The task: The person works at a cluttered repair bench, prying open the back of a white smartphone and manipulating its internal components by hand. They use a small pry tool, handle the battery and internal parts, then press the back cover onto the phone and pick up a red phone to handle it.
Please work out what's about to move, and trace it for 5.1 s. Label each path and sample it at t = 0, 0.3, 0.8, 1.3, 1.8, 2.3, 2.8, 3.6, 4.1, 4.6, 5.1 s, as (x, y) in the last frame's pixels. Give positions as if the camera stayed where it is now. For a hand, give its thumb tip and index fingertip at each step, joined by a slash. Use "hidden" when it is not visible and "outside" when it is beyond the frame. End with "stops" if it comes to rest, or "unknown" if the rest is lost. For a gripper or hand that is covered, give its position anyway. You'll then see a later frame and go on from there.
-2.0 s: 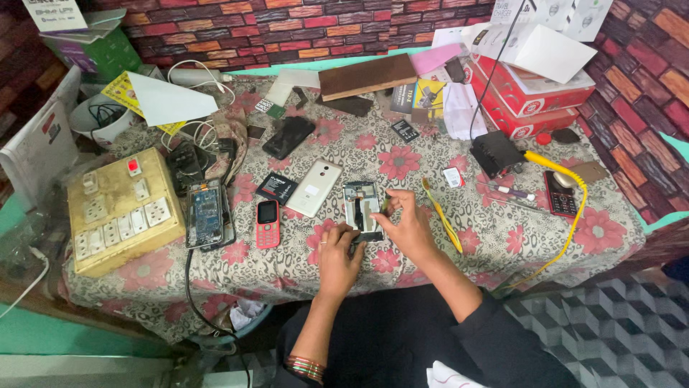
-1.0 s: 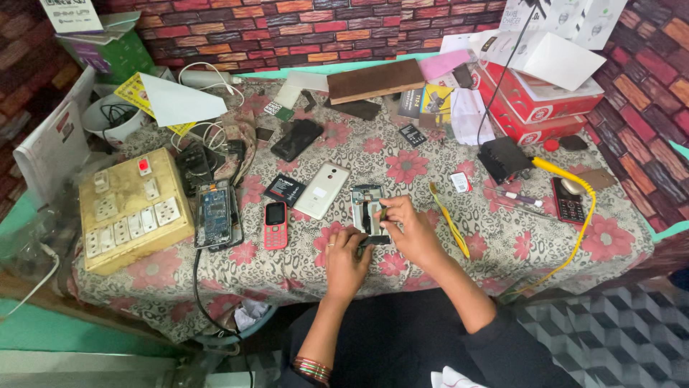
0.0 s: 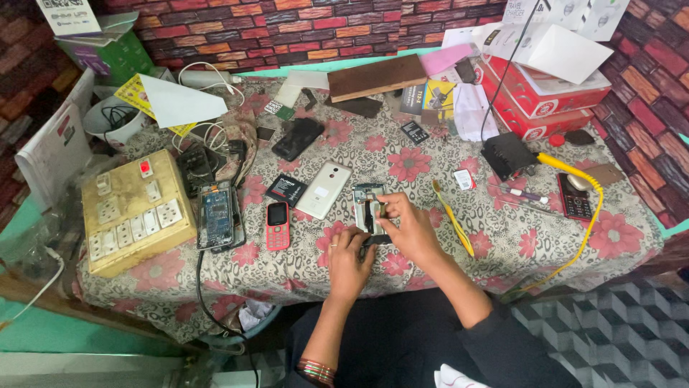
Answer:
small green and black screwdriver: (382, 211) (386, 211) (384, 211) (385, 210) (437, 189) (474, 210) (465, 191) (427, 179) (397, 225) (398, 227) (390, 226)
right hand: (378, 222)/(383, 198) (382, 224)/(388, 199) (380, 225)/(385, 198) (385, 227)/(384, 194) (423, 199)/(450, 169) (455, 224)/(463, 221) (450, 205)/(454, 199) (427, 203)/(429, 197) (394, 241)/(394, 237) stops

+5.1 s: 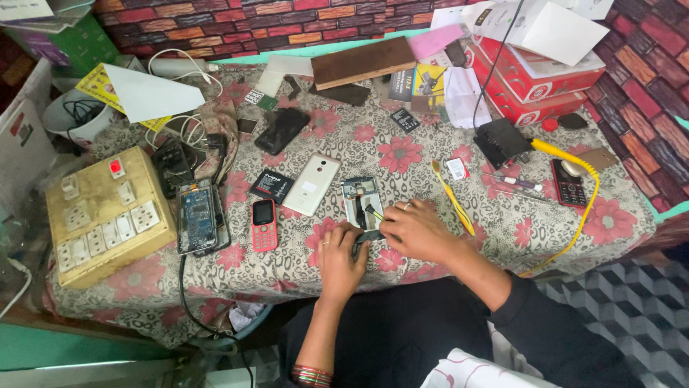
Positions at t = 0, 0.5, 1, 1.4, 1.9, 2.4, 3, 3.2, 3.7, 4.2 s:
small green and black screwdriver: (382, 219) (389, 217) (402, 199) (392, 208) (388, 213) (387, 213) (382, 212) (382, 211) (386, 206) (387, 207)
right hand: (387, 239)/(387, 232) (389, 235)/(387, 231) (399, 220)/(413, 176) (388, 224)/(395, 191) (385, 227)/(389, 196) (385, 226)/(393, 203) (378, 223)/(384, 201) (375, 222)/(383, 200) (383, 220)/(386, 191) (387, 221)/(390, 193)

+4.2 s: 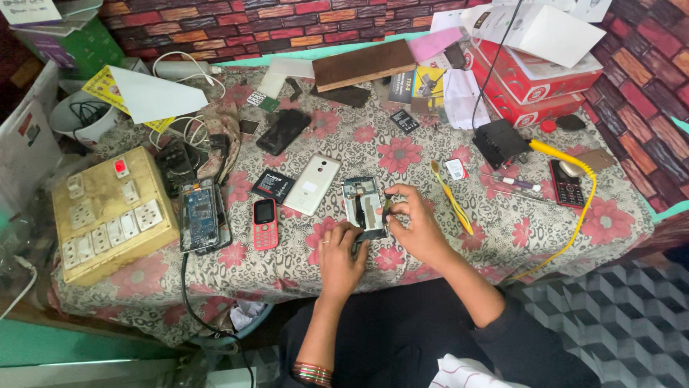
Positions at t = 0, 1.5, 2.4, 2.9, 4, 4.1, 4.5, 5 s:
small green and black screwdriver: (386, 207) (386, 222) (433, 168) (404, 203) (376, 213) (374, 216) (392, 219) (393, 218)
right hand: (387, 221)/(390, 193) (383, 235)/(384, 228) (428, 184)/(429, 183) (395, 214)/(396, 210) (385, 228)/(390, 229) stops

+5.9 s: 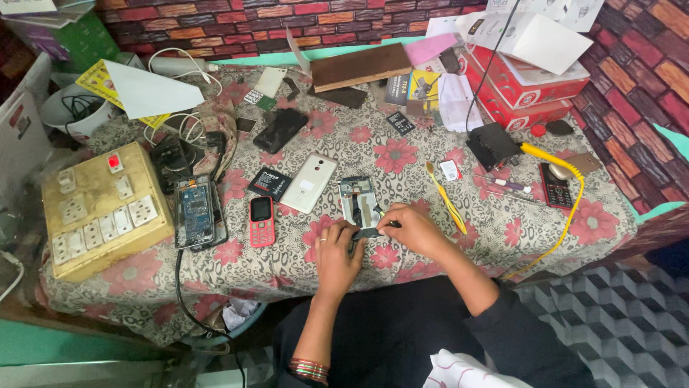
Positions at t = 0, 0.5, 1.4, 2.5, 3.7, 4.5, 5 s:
small green and black screwdriver: (388, 220) (394, 197) stops
right hand: (382, 231)/(381, 228) (394, 217)/(391, 178) (383, 213)/(389, 186) (383, 214)/(389, 187) stops

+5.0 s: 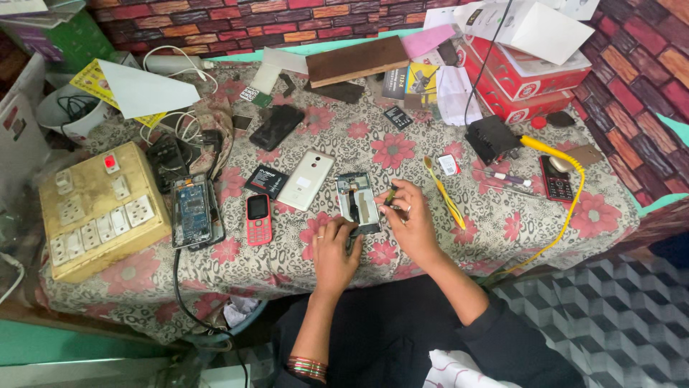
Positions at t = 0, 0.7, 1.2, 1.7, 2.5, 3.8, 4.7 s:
small green and black screwdriver: (390, 197) (389, 198) (388, 198) (388, 198) (388, 199) (383, 205) (374, 203)
right hand: (382, 210)/(392, 182) (382, 211)/(391, 183) (382, 210)/(391, 183) (382, 210)/(391, 182) (382, 211)/(391, 183) (370, 214)/(383, 190) (370, 216)/(373, 188)

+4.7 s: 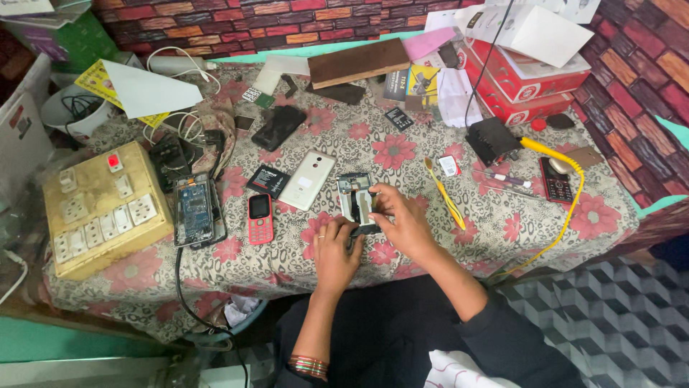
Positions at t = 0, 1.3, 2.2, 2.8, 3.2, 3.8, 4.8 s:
small green and black screwdriver: (375, 204) (381, 207) (377, 199) (419, 184) stops
black phone battery: (268, 181) (268, 181) (268, 181) (268, 181) (268, 181) (272, 177) (310, 291)
yellow toothbrush: (445, 194) (445, 194) (445, 194) (445, 194) (445, 194) (445, 194) (465, 198)
left hand: (362, 237)/(354, 226) (360, 237)/(353, 226) (359, 237)/(353, 226) (359, 237)/(352, 226) (353, 234)/(347, 220) (295, 179)/(261, 161) (282, 279)/(301, 268)
right hand: (371, 216)/(374, 188) (373, 221)/(384, 197) (367, 214)/(379, 184) (416, 194)/(417, 173) (412, 206)/(405, 187) (410, 205)/(409, 196) (449, 204)/(454, 184)

